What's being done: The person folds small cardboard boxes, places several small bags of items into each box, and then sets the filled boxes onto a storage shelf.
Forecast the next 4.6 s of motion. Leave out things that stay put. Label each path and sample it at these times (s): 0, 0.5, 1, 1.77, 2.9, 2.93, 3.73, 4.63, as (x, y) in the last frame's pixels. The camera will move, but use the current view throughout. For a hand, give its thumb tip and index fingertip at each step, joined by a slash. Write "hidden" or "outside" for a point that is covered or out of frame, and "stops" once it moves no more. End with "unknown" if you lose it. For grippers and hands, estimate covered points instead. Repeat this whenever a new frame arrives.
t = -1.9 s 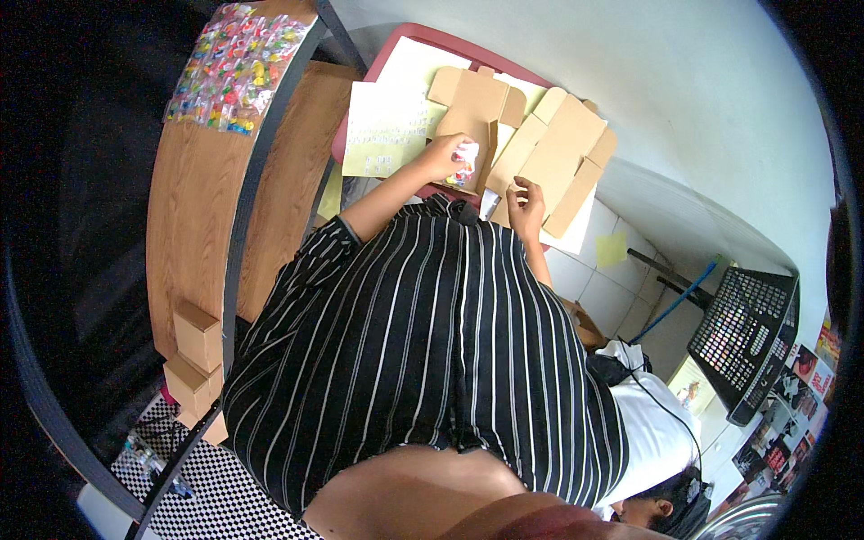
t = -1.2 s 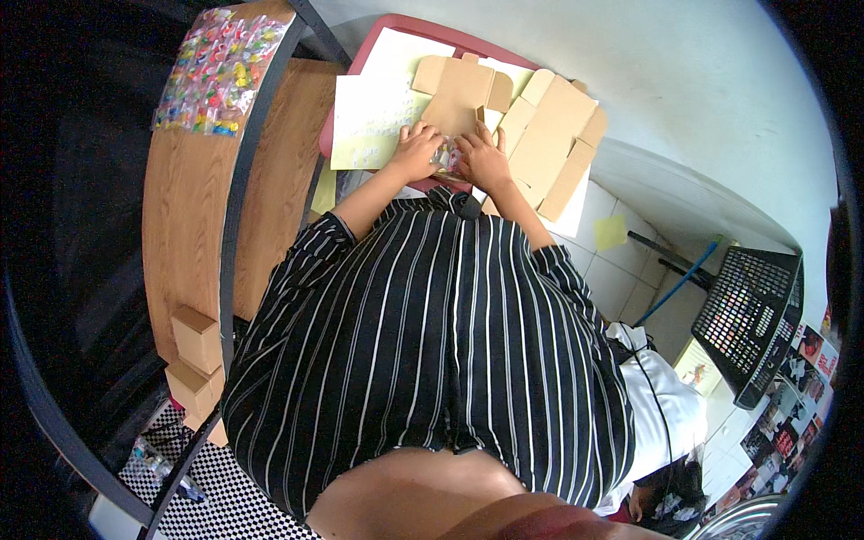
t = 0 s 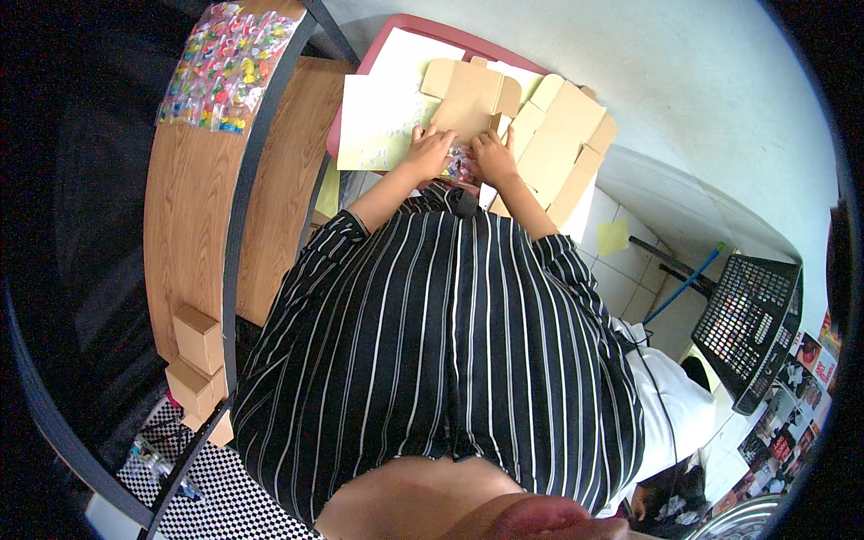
small clear bag of red and yellow items: hidden hidden hidden (237, 9) (331, 81) (353, 106) (396, 147) (396, 147)
small clear bag of red and green items: hidden hidden hidden (241, 12) (334, 84) (353, 105) (395, 122) (395, 122)
small clear bag of colorful items: hidden hidden hidden hidden hidden hidden (268, 25) (308, 29)
left hand: (449, 161)/(455, 136) (454, 166)/(458, 144) (261, 25)/(253, 24) (230, 8)/outside (322, 85)/(318, 78) (337, 104)/(333, 98) (302, 34)/(288, 18) (339, 55)/(342, 35)
right hand: (471, 163)/(473, 142) (472, 164)/(477, 155) (469, 163)/(470, 152) (438, 140)/(438, 133) (479, 160)/(478, 153) stops

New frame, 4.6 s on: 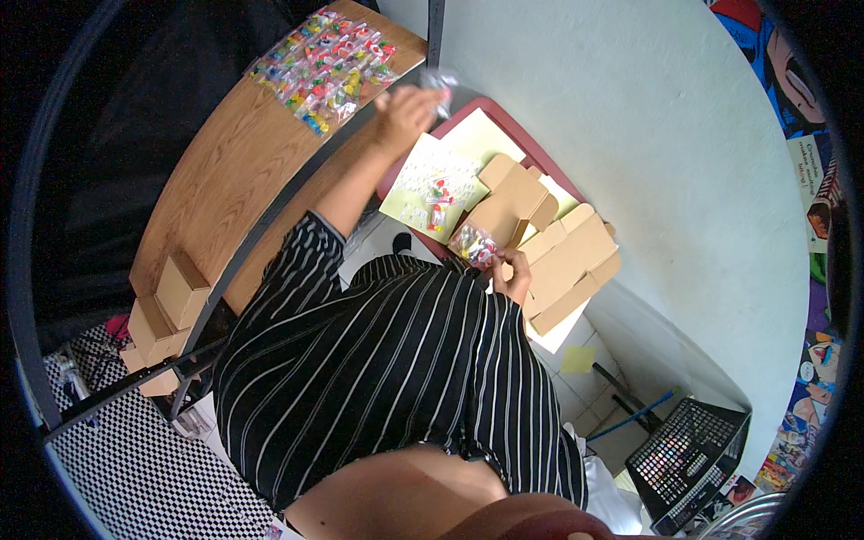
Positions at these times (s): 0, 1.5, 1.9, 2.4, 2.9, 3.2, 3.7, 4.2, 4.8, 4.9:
small clear bag of red and yellow items: (436, 216) (436, 216) (436, 216) (436, 210) (449, 217) (499, 211) (485, 233) (482, 238) stops
small clear bag of colorful items: (439, 92) (479, 230) (476, 230) (481, 230) (485, 242) (485, 242) hidden hidden hidden hidden
left hand: (433, 115)/(445, 100) (456, 249)/(450, 228) (458, 250)/(452, 226) (432, 215)/(420, 201) (451, 213)/(446, 193) (488, 224)/(482, 193) (472, 265)/(483, 232) (472, 259)/(481, 230) (356, 91)/(347, 83) (353, 76)/(344, 68)
right hand: (498, 258)/(500, 254) (493, 218)/(499, 215) (486, 224)/(492, 221) (490, 228)/(496, 218) (496, 217)/(501, 205) (503, 220)/(513, 200) (499, 239)/(495, 216) (492, 238)/(494, 220) (490, 233)/(494, 218) (488, 232)/(492, 219)

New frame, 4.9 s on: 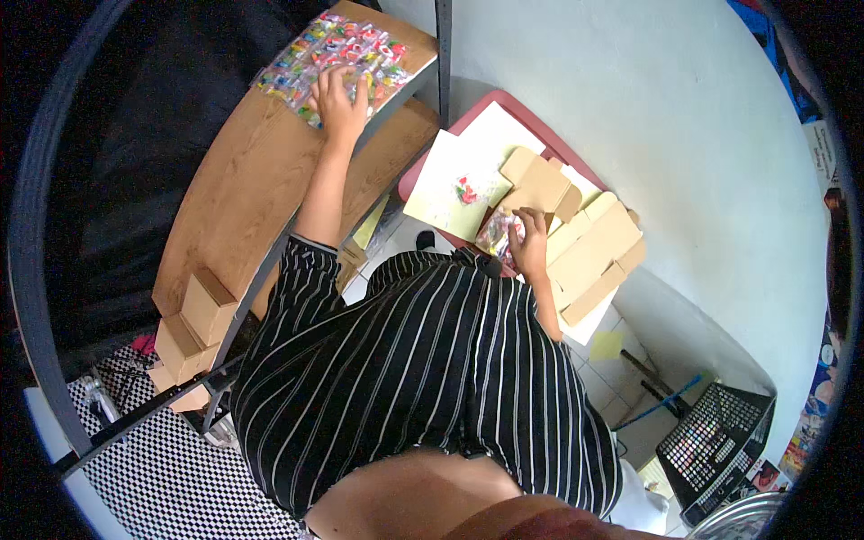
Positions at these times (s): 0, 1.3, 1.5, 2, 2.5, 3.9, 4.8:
small clear bag of red and green items: (466, 190) (466, 190) (466, 190) (466, 190) (470, 189) (511, 236) (506, 234)
small clear bag of red and pink items: (351, 84) (490, 158) (520, 214) (523, 219) (507, 232) hidden hidden
left hand: (366, 78)/(356, 71) (488, 158)/(485, 143) (516, 221)/(528, 187) (460, 151)/(449, 140) (470, 195)/(449, 177) (494, 244)/(501, 236) (471, 251)/(498, 239)
right hand: (514, 227)/(518, 214) (538, 222)/(543, 210) (527, 219)/(530, 204) (534, 224)/(531, 222) (511, 238)/(524, 228) (521, 241)/(531, 219) (513, 261)/(518, 242)

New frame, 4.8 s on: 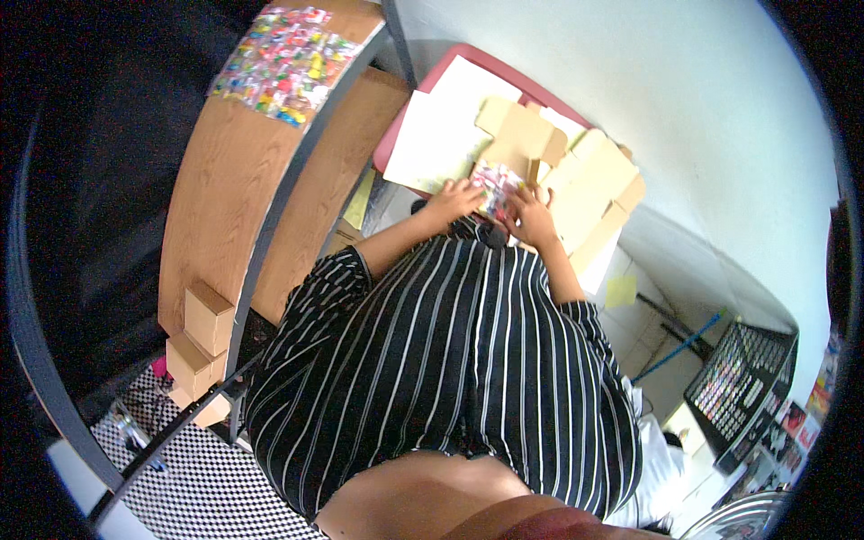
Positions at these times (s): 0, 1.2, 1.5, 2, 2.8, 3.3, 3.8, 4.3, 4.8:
small clear bag of blue, green and yellow items: hidden (287, 18) (276, 20) (242, 10) (503, 177) (490, 196) stops
small clear bag of red and white pieces: hidden (319, 13) (319, 13) (319, 13) (319, 13) (319, 13) (319, 13) (319, 13) (341, 13)
left hand: (462, 211)/(487, 195) (266, 33)/(250, 28) (284, 30)/(270, 21) (252, 13)/(227, 7) (491, 174)/(495, 137) (477, 197)/(483, 185) (484, 202)/(493, 186) (388, 71)/(380, 63) (348, 13)/(331, 6)
right hand: (507, 215)/(509, 194) (514, 209)/(516, 199) (520, 212)/(523, 204) (515, 196)/(518, 187) (513, 179)/(528, 157) (499, 208)/(502, 190) (499, 209)/(501, 194) (517, 204)/(523, 195) (520, 207)/(524, 198)

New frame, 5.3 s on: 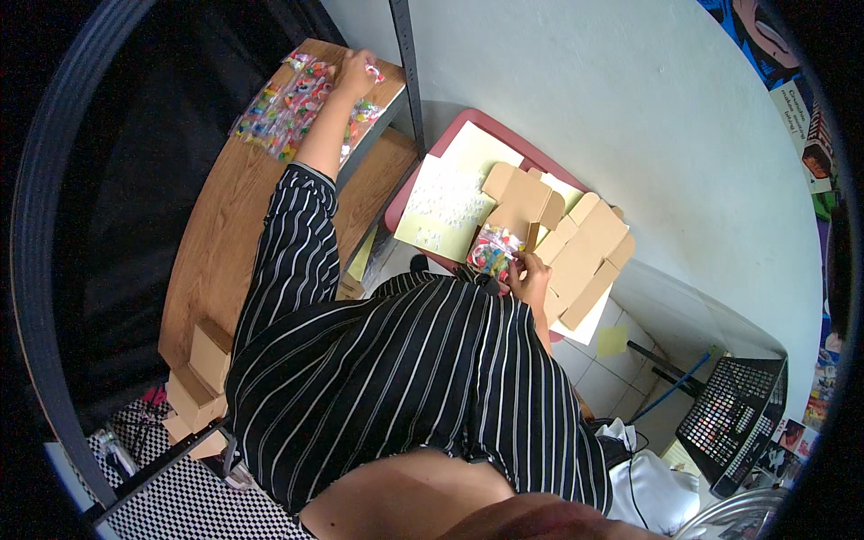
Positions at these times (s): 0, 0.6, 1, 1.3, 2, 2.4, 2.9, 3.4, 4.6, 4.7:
small clear bag of red and white pieces: (373, 73) (482, 242) (503, 242) (493, 245) (491, 244) (491, 249) hidden hidden hidden hidden
small clear bag of multicolored pieces: (367, 111) (367, 111) (367, 111) (367, 111) (368, 112) (392, 116) (510, 235) (503, 245) (495, 246) (495, 245)
left hand: (373, 72)/(371, 60) (476, 260)/(484, 226) (476, 251)/(465, 221) (470, 257)/(460, 232) (379, 131)/(367, 108) (395, 128)/(396, 120) (496, 255)/(500, 226) (476, 255)/(467, 222) stops
right hand: (513, 263)/(517, 256) (489, 250)/(494, 228) (504, 247)/(521, 232) (485, 250)/(496, 240) (485, 257)/(494, 243) (495, 249)/(504, 239) (514, 234)/(521, 221) (507, 255)/(516, 238) (493, 264)/(498, 246) (493, 264)/(499, 246)

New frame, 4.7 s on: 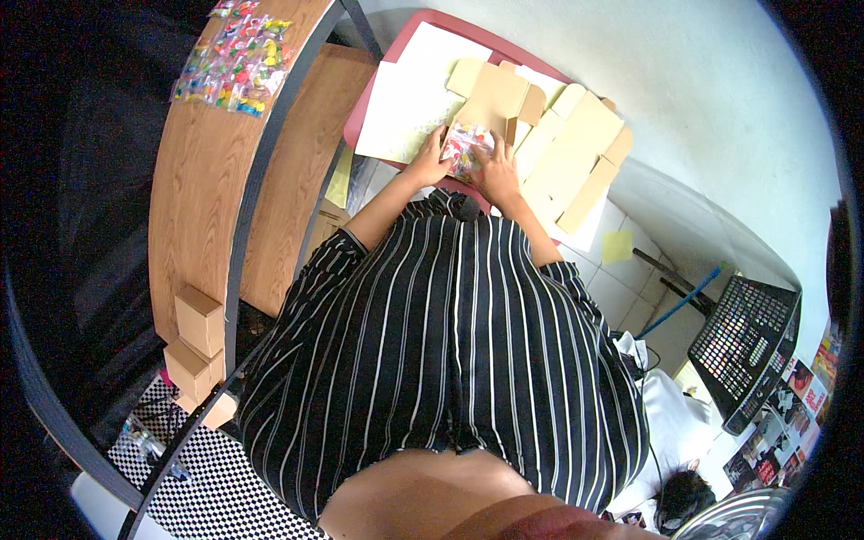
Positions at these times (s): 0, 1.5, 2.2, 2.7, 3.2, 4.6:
small clear bag of yellow and mixed items: (274, 28) (308, 29) (485, 141) (479, 159) (476, 158) (500, 131)
left hand: (452, 159)/(439, 124) (310, 41)/(311, 30) (483, 173)/(491, 172) (471, 177)/(476, 147) (460, 170)/(476, 142) (315, 19)/(281, 10)
right hand: (471, 168)/(474, 148) (492, 159)/(497, 146) (502, 146)/(501, 131) (496, 162)/(490, 143) (490, 178)/(493, 153) (508, 122)/(513, 105)

